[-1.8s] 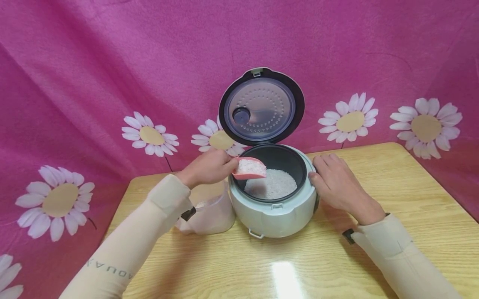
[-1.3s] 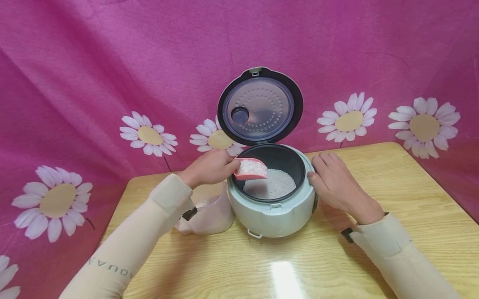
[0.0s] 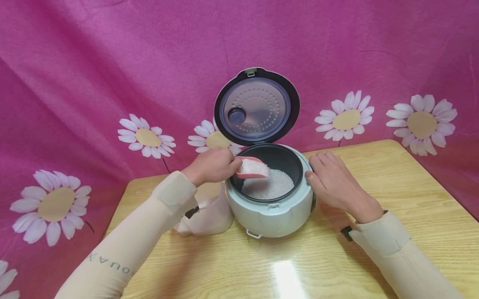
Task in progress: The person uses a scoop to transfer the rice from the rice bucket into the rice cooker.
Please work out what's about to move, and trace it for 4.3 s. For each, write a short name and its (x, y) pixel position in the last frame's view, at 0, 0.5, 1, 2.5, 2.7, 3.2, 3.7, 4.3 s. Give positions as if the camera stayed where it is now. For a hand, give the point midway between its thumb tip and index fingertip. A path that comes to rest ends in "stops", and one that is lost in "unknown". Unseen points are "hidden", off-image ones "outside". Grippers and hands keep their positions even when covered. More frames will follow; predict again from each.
pink plastic rice scoop: (252, 168) (248, 165) (240, 158) (184, 179) (184, 184) (186, 194) (186, 199) (185, 203)
left hand: (237, 165) (235, 160) (229, 156) (170, 178) (172, 183) (178, 191) (179, 193) (181, 193)

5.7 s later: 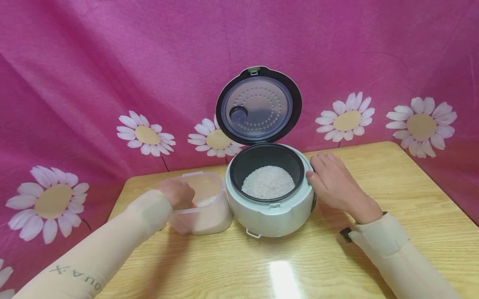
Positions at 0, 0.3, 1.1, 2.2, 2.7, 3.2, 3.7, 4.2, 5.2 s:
pink plastic rice scoop: (192, 205) (198, 204) (205, 203) (209, 202) stops
left hand: (190, 203) (195, 204) (204, 202) stops

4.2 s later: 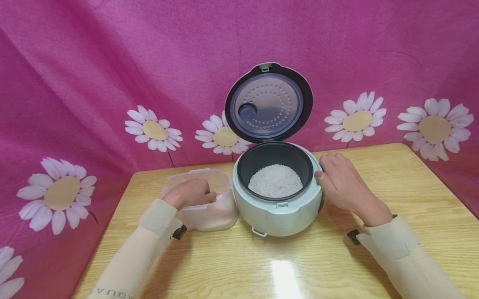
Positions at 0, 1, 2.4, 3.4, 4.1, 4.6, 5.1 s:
pink plastic rice scoop: (217, 199) (217, 197) (214, 191) (208, 186) (200, 181) (205, 171) (217, 165)
left hand: (212, 198) (212, 198) (206, 188) (197, 188) (187, 183) (191, 174) (202, 167)

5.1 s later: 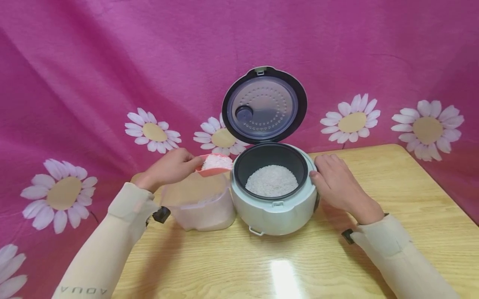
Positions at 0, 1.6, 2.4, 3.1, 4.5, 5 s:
pink plastic rice scoop: (215, 165) (230, 165) (231, 160) (232, 153) (191, 163) (183, 181)
left hand: (200, 167) (217, 163) (217, 155) (221, 150) (177, 161) (172, 178)

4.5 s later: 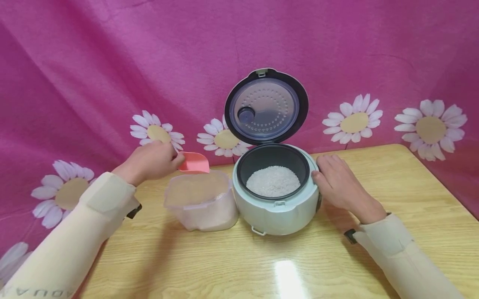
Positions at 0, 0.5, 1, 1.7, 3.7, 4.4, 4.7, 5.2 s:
pink plastic rice scoop: (194, 164) (186, 181) (186, 190) (192, 195) (207, 201) (214, 199) (215, 197) (217, 195)
left hand: (181, 162) (176, 178) (178, 185) (188, 188) (203, 199) (212, 199) stops

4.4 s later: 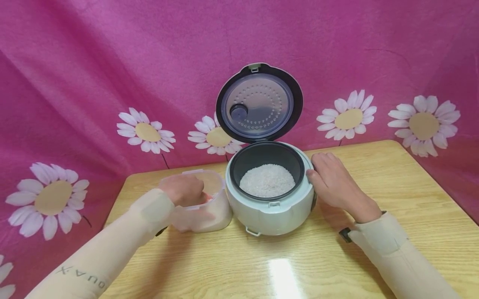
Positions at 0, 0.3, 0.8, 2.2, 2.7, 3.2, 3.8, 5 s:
pink plastic rice scoop: (207, 199) (208, 198) (210, 195) (206, 187) (202, 186) (197, 183) (192, 175) (234, 159)
left hand: (204, 199) (204, 198) (205, 196) (191, 187) (187, 186) (183, 185) (177, 178) (218, 162)

